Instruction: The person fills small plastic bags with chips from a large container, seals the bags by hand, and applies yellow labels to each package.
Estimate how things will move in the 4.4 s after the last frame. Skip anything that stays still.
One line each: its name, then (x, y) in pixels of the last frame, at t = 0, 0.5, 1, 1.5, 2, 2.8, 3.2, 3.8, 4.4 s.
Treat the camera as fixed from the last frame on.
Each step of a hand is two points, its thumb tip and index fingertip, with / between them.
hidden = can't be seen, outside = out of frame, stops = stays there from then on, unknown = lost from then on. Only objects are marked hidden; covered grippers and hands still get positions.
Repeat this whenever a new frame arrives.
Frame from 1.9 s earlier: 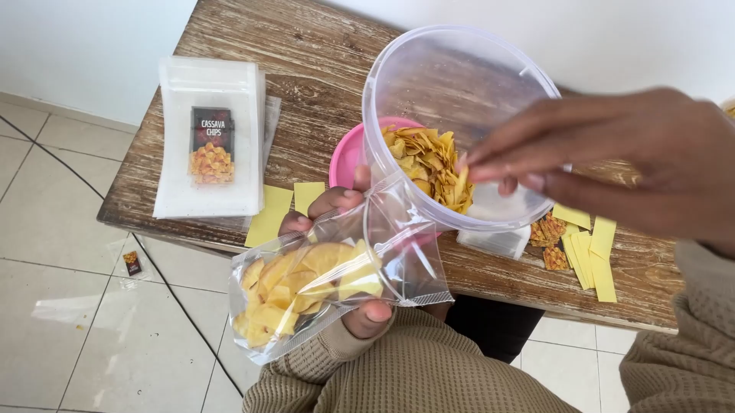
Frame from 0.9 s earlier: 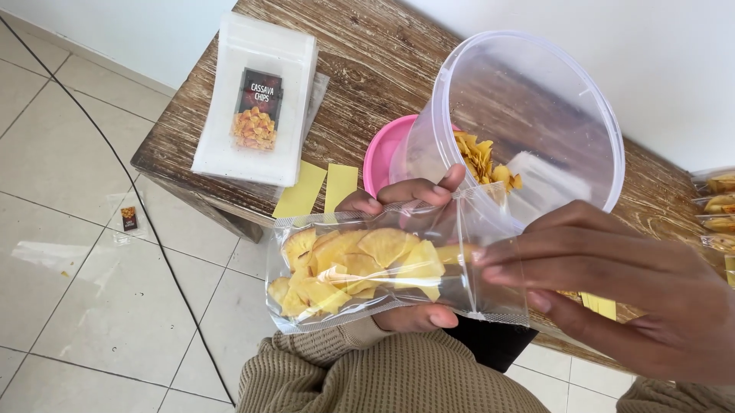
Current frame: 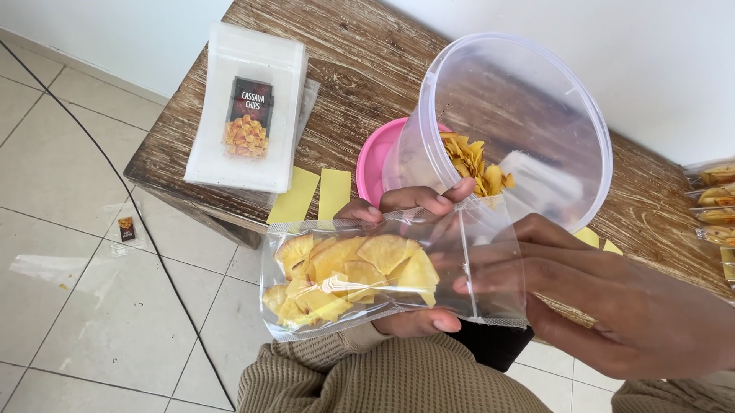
clear zip bag of cassava chips: (381, 272) (367, 257) (353, 253) (362, 249) (374, 266) (378, 281) (368, 274) (324, 239) (322, 233)
yellow cassava chip: hidden hidden hidden (525, 169) (426, 251) (396, 288) hidden hidden hidden
left hand: (448, 325)/(379, 218) (423, 297)/(353, 197) (393, 290)/(334, 204) (412, 283)/(343, 197) (450, 307)/(377, 207) (467, 309)/(392, 230) (450, 321)/(382, 220) (335, 282)/(304, 182) (349, 270)/(314, 177)
right hand: (520, 311)/(466, 285) (593, 151)/(563, 144) (501, 185)/(479, 193) (564, 159)/(562, 140) (469, 266)/(460, 250) (461, 293)/(433, 276) (541, 293)/(459, 269) (475, 196)/(438, 171) (457, 187)/(459, 183)

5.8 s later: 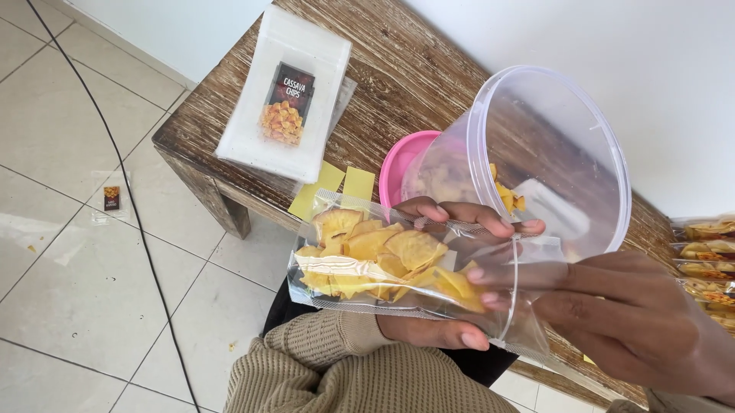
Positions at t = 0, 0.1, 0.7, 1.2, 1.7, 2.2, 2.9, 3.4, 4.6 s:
clear zip bag of cassava chips: (411, 266) (417, 269) (407, 259) (390, 251) (377, 232) (382, 229) (385, 227) (383, 230) (403, 226)
pinch of cassava chips: (459, 287) (455, 286) (414, 273) hidden hidden hidden hidden hidden hidden
pinch of cassava chips: hidden hidden hidden hidden hidden hidden hidden (534, 187) (487, 239)
left hand: (481, 336)/(477, 292) (482, 343)/(448, 220) (481, 306)/(449, 232) (458, 309)/(421, 201) (397, 268)/(383, 186) (410, 263)/(388, 186) (415, 267)/(394, 186) (415, 264)/(393, 186) (399, 243)/(432, 190)
right hand: (552, 316)/(510, 306) (553, 326)/(488, 306) (510, 308)/(446, 302) (613, 320)/(528, 305) (509, 231)/(473, 205) (513, 210)/(521, 221) (501, 232)/(502, 229) (556, 191)/(539, 178) (518, 281)/(495, 255)

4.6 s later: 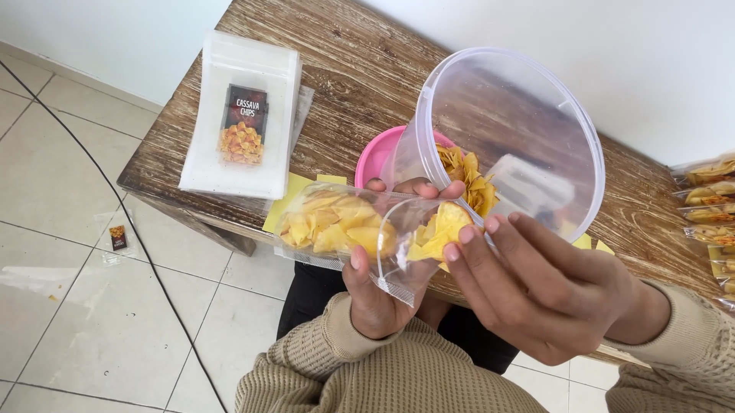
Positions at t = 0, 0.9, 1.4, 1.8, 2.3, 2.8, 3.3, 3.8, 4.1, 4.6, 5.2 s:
clear zip bag of cassava chips: (358, 233) (363, 248) (346, 258) (343, 265) (340, 273) (350, 281) (351, 255) (479, 298) (691, 298) (717, 314) (668, 300)
pinch of cassava chips: (440, 234) (399, 256) (387, 257) (389, 254) (375, 266) (368, 281) hidden hidden hidden hidden hidden
left hand: (354, 252)/(383, 192) (390, 285)/(385, 202) (384, 293)/(366, 207) (388, 301)/(361, 218) (418, 310)/(362, 232) (434, 316)/(405, 249) (375, 292)/(389, 205) (465, 401)/(559, 271) outside/(646, 396) outside/(731, 298) (678, 307)/(684, 285)
right hand: (475, 272)/(451, 249) (480, 293)/(463, 283) (487, 303)/(440, 290) (473, 304)/(456, 299) (447, 295)/(399, 279) (437, 299)/(387, 286) (470, 306)/(450, 289) (537, 344)/(546, 297) outside outside (694, 320)/(688, 303)

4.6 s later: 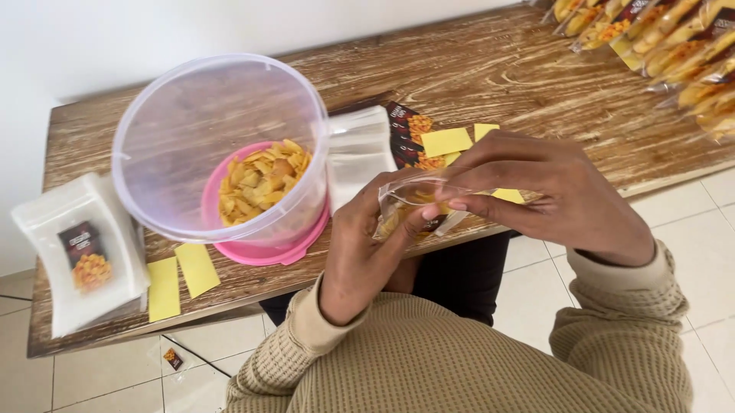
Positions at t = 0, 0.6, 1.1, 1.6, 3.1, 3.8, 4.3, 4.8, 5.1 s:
clear zip bag of cassava chips: (416, 206) (421, 201) (414, 206) (418, 205) (427, 205) (427, 208) (436, 211) (426, 206) (469, 178)
left hand: (436, 208)/(432, 176) (429, 202)/(426, 175) (408, 198)/(401, 178) (411, 203)/(402, 180) (408, 203)/(407, 194) (411, 204)/(410, 195) (413, 207)/(410, 198) (387, 191)/(397, 180) (472, 219)/(446, 164)
right hand: (456, 209)/(438, 196) (455, 200)/(446, 186) (454, 185)/(450, 172) (457, 185)/(453, 176) (430, 198)/(428, 188) (424, 203)/(424, 195) (425, 202)/(425, 195) (459, 175)/(434, 177) (519, 135)/(476, 141)

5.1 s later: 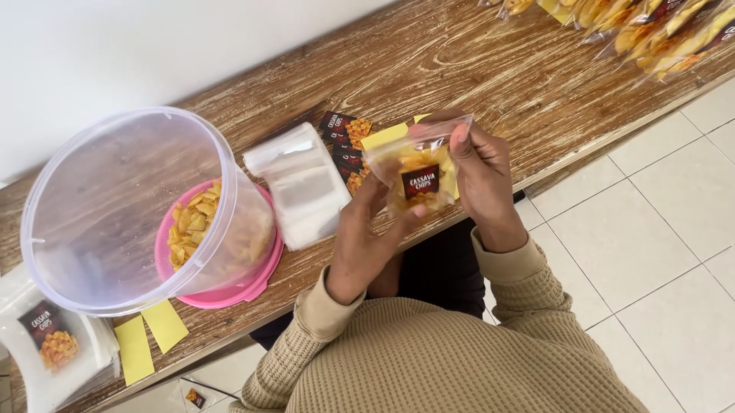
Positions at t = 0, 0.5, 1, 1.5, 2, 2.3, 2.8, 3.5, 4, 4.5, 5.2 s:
clear zip bag of cassava chips: (420, 172) (507, 69) outside outside outside outside outside outside outside outside outside
left hand: (428, 212)/(398, 160) (509, 105)/(480, 58) outside outside outside outside outside outside outside outside outside
right hand: (460, 123)/(423, 133) (470, 148)/(537, 68) (545, 12)/outside (555, 5)/outside (555, 9)/outside (552, 8)/outside (553, 15)/outside (552, 18)/outside (552, 19)/outside (553, 11)/outside (552, 17)/outside

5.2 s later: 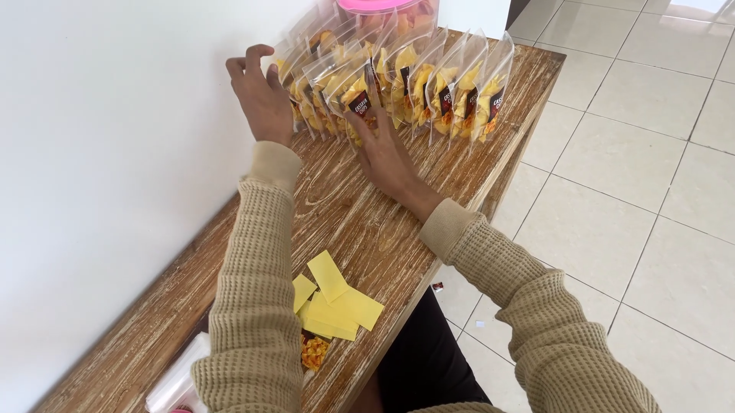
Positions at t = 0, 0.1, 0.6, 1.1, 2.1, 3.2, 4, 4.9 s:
clear zip bag of cassava chips: (353, 98) (353, 96) (351, 94) (344, 98) (354, 96) (361, 101) (356, 108) (257, 239)
sealed bag of cassava chips: (284, 76) (284, 74) (295, 74) (296, 75) (303, 60) (276, 65) (292, 67) hidden
left hand: (265, 72)/(272, 53) (266, 75)/(273, 52) (300, 69)/(291, 60) (288, 76)/(286, 77) (315, 75)/(302, 74) (308, 77)/(311, 77) (288, 68)/(287, 67) (117, 284)/(140, 278)
right hand: (370, 150)/(344, 113) (366, 150)/(333, 122) (369, 155)/(339, 125) (369, 154)/(343, 121) (371, 155)/(347, 118) (365, 157)/(345, 120) (357, 151)/(341, 121) (356, 164)/(347, 147)

